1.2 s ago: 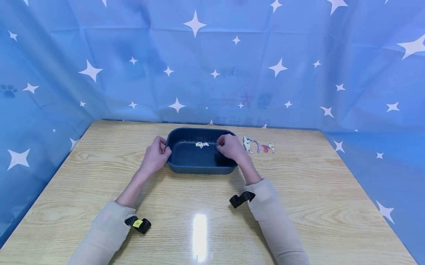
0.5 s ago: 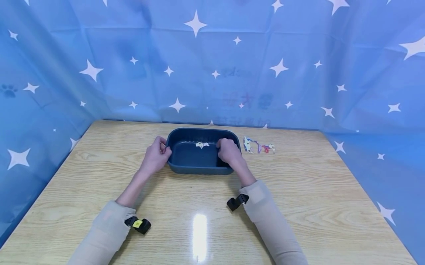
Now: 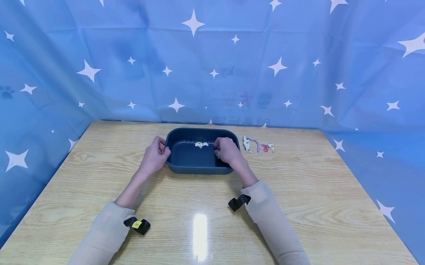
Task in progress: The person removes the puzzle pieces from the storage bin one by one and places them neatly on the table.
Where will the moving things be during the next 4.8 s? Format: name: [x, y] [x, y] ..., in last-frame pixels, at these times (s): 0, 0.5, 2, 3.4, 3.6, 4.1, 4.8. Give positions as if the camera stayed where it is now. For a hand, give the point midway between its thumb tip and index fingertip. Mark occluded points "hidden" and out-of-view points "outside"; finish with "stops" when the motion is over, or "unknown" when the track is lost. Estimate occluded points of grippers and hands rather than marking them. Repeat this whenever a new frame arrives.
small pale green puzzle piece: hidden [215, 156] hidden [278, 149] stops
right hand: [220, 149] [221, 156] [250, 138] [287, 148] [287, 146] [275, 137] [232, 141]

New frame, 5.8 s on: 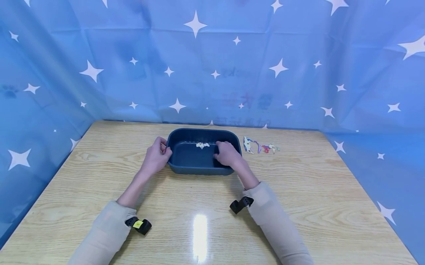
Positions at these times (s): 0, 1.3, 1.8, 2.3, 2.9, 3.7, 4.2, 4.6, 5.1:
small pink and purple puzzle piece: hidden [212, 152] [210, 152] [210, 148] [208, 147] [229, 141] [248, 148] [248, 160] [250, 162]
right hand: [220, 148] [218, 152] [217, 154] [217, 150] [213, 145] [233, 142] [252, 149] [253, 161] [255, 163]

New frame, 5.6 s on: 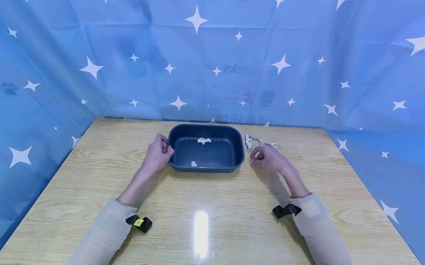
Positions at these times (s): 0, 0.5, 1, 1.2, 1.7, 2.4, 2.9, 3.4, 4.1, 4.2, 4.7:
small green puzzle piece: [194, 163] [194, 163] [194, 163] [194, 163] [194, 163] [193, 156] [192, 151] [207, 140] [238, 137] [242, 139] [257, 151]
right hand: [257, 161] [246, 142] [213, 149] [203, 152] [195, 159] [197, 156] [197, 150] [209, 140] [239, 137] [244, 138] [259, 152]

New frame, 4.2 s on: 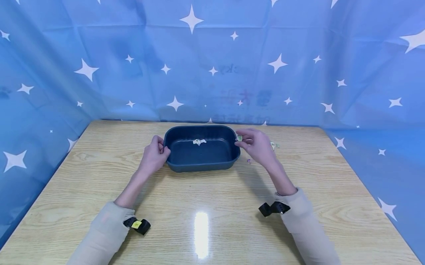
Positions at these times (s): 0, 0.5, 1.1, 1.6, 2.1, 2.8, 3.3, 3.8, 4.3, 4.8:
small green puzzle piece: [239, 138] [254, 150] [256, 158] stops
right hand: [241, 138] [257, 152] [259, 160] [260, 162] [261, 153] [242, 143] [222, 143] [208, 141] [201, 142] [199, 148]

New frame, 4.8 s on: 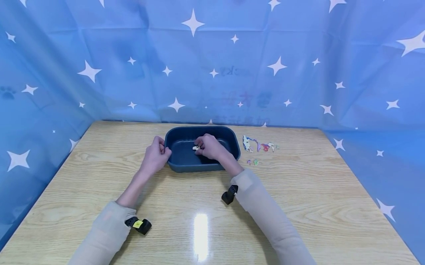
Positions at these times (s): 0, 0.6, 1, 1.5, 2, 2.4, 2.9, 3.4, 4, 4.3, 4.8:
larger white patterned puzzle piece: [196, 148] [197, 145] [202, 142] [220, 140] [246, 143] [259, 152] [263, 160] stops
right hand: [200, 149] [199, 146] [205, 143] [224, 142] [249, 146] [262, 155] [268, 164] [268, 158] [255, 145] [246, 142] [227, 142]

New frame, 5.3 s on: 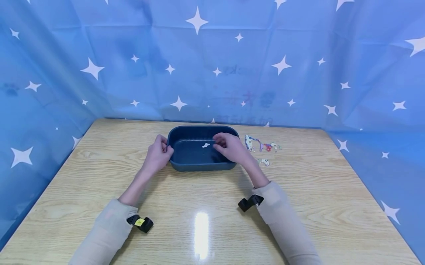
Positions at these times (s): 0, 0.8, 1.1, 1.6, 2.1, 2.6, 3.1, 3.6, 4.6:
small narrow white puzzle piece: [206, 145] [205, 146] [204, 149] [204, 149] [205, 150] [205, 144] [205, 143] [214, 142] [243, 142]
right hand: [218, 143] [209, 146] [209, 148] [207, 147] [210, 150] [209, 144] [207, 144] [215, 143] [246, 143]

